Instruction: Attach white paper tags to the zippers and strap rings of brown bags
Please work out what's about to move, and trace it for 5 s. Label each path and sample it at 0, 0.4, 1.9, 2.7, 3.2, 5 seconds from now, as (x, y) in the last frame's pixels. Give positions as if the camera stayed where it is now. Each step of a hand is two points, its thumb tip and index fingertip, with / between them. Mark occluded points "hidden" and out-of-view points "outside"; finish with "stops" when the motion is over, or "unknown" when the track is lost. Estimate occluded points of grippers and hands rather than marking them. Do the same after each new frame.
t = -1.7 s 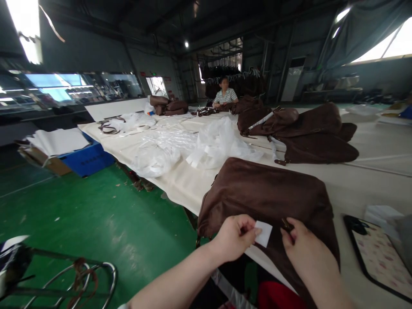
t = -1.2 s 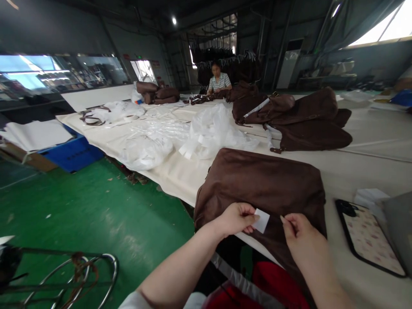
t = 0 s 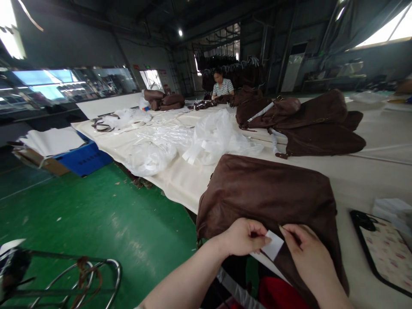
brown leather bag: (270, 204) (270, 204) (270, 207) (273, 206) (270, 206) (263, 211)
small white paper square: (272, 245) (267, 237) (273, 227) (267, 226) (271, 227) (266, 225)
left hand: (276, 244)/(269, 247) (266, 236)/(267, 241) (269, 229)/(277, 233) (267, 228)/(270, 229) (267, 234)/(269, 224) (271, 228)/(264, 228)
right hand: (283, 229)/(281, 231) (280, 227)/(281, 234) (279, 227)/(273, 231) (271, 228)/(268, 237) (270, 226)/(269, 233) unknown

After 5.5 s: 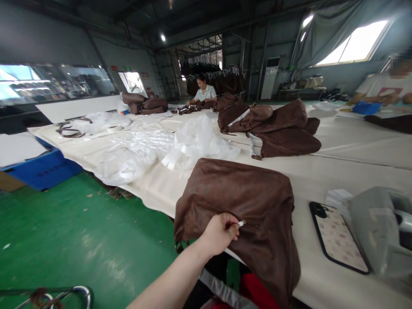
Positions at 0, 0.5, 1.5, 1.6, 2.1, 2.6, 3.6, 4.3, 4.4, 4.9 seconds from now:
small white paper square: (240, 224) (240, 228) (242, 233) (242, 233) (242, 231) (241, 230) (238, 236) (244, 226) stops
left hand: (239, 227)/(240, 229) (236, 233)/(236, 222) (243, 234)/(245, 236) (242, 234)/(245, 236) (236, 235)/(244, 234) (241, 234)/(240, 250) (232, 234)/(239, 226) (241, 213)/(246, 213) stops

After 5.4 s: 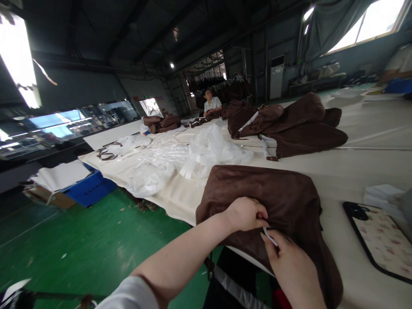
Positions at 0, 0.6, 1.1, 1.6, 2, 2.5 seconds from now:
brown leather bag: (267, 215) (266, 212) (267, 212) (270, 211) (269, 211) (258, 209)
small white paper square: (268, 234) (277, 228) (280, 228) hidden hidden hidden
left hand: (269, 227)/(267, 221) (272, 228)/(272, 225) (275, 228)/(270, 223) (276, 219)/(278, 209) (279, 221)/(274, 209) (240, 204)/(237, 183)
right hand: (266, 239)/(266, 237) (281, 230)/(282, 235) (281, 235)/(286, 233) (283, 237)/(286, 234) (286, 236)/(286, 234) (272, 232)/(266, 225)

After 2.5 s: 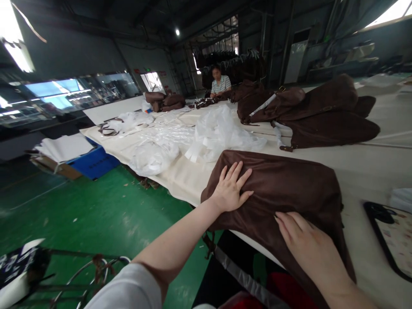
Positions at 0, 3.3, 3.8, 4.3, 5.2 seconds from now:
brown leather bag: (276, 202) (286, 206) (286, 206) (286, 206) (248, 196)
long white paper strip: hidden (275, 234) (263, 231) (255, 262) (185, 277)
left hand: (250, 193)/(249, 170) (268, 240)/(257, 257) (258, 251)/(257, 269) (248, 287)/(247, 294) (184, 240)/(189, 250)

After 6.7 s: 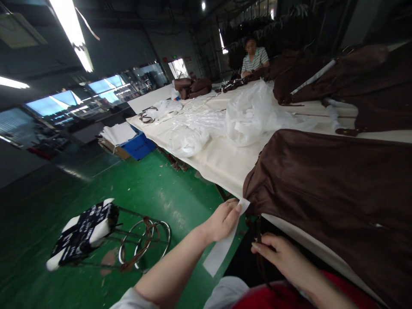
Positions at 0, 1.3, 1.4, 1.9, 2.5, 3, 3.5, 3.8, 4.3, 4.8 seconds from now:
brown leather bag: (335, 193) (272, 184) (271, 183) (276, 183) (281, 182) (291, 184) (297, 185) (299, 185) (298, 185) (294, 186)
long white paper strip: (224, 242) (198, 276) (197, 273) (202, 263) (219, 259) (232, 243) (234, 249) (238, 243) (245, 234) (248, 223)
left hand: (245, 207)/(240, 221) (214, 266)/(215, 267) (212, 264)/(214, 266) (220, 259)/(220, 256) (231, 248)/(236, 252) (238, 238)/(237, 247) (245, 228)/(245, 238) (249, 223)/(249, 235) (252, 221)/(253, 225) (250, 235)/(252, 222)
right hand: (255, 242)/(254, 252) (258, 228)/(258, 226) (258, 229)/(259, 227) (254, 233)/(257, 231) (255, 232)/(254, 229) (252, 230)/(249, 227) (256, 227)/(255, 227) (258, 228)/(257, 228) (257, 226)/(256, 227) (250, 219)/(252, 225)

